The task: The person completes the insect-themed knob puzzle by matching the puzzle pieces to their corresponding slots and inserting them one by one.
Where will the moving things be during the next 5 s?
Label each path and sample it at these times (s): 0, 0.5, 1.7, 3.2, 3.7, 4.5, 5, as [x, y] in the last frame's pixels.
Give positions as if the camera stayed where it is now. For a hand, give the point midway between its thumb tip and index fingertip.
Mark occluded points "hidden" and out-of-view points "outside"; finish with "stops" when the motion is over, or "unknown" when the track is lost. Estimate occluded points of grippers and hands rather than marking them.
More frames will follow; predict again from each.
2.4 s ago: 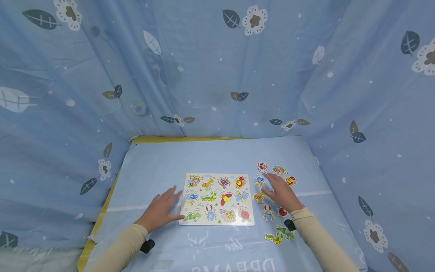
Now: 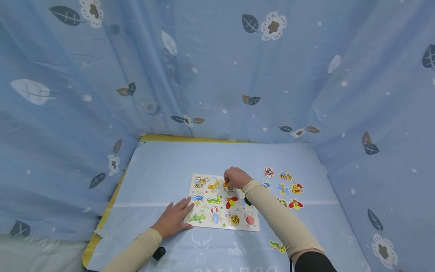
orange ant puzzle piece: [227, 185] [212, 187] stops
spider puzzle piece: [269, 172] [269, 172] [269, 172] [267, 172] [266, 172] [239, 180] [230, 185]
right hand: [227, 185] [211, 186] [209, 187] [265, 173] [266, 173] [237, 180] [227, 186]

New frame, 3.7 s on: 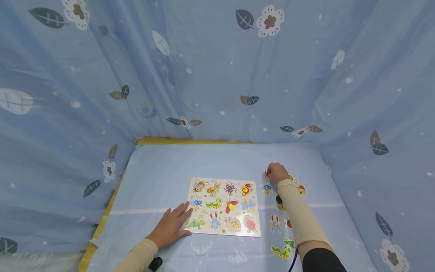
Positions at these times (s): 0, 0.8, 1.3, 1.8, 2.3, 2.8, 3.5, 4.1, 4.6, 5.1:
spider puzzle piece: [267, 174] [238, 183] [228, 189] stops
right hand: [267, 175] [236, 183] [226, 189] [228, 190] [228, 190] [229, 190] [228, 188] [257, 176] [280, 176] [283, 178]

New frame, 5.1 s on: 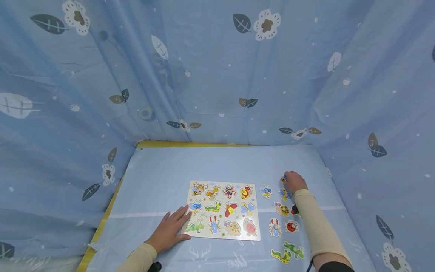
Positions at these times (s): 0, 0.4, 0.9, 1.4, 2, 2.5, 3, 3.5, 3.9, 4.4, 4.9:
striped bee puzzle piece: [284, 180] [284, 180] [280, 181] [248, 178] [213, 184] [197, 191] stops
right hand: [282, 181] [283, 182] [279, 180] [247, 178] [212, 186] [199, 190] [194, 192] [193, 191] [193, 191] [199, 187] [229, 185]

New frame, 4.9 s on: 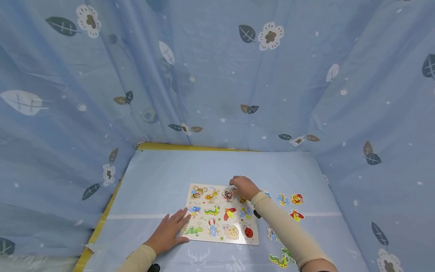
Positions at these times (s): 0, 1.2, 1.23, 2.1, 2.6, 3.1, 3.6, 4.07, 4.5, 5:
blue mosquito puzzle piece: [267, 195] [264, 197] [264, 197] [245, 194] [233, 196] [228, 200] [220, 204] [210, 206] [203, 209] [192, 211]
right hand: [228, 189] [261, 199] [261, 199] [243, 197] [230, 199] [226, 203] [218, 207] [210, 209] [204, 210] [193, 213]

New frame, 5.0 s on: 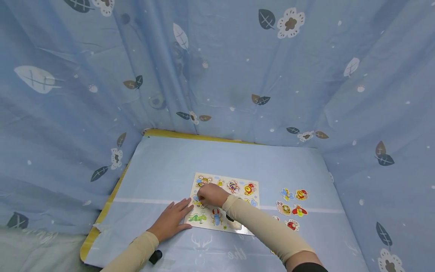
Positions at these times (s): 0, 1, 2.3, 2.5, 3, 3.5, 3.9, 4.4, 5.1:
blue-winged dragonfly puzzle piece: [287, 194] [287, 194] [287, 194] [287, 194] [287, 193] [287, 193] [281, 193] [260, 196] [249, 203]
right hand: [199, 202] [194, 202] [247, 190] [263, 191] [283, 196] [285, 197] [281, 196] [261, 198] [248, 205]

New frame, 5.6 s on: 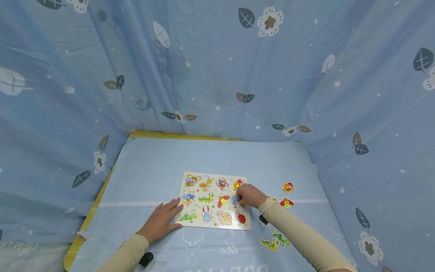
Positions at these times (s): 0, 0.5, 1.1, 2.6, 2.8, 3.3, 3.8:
right hand: [237, 203] [237, 203] [237, 203] [281, 189] [282, 187] stops

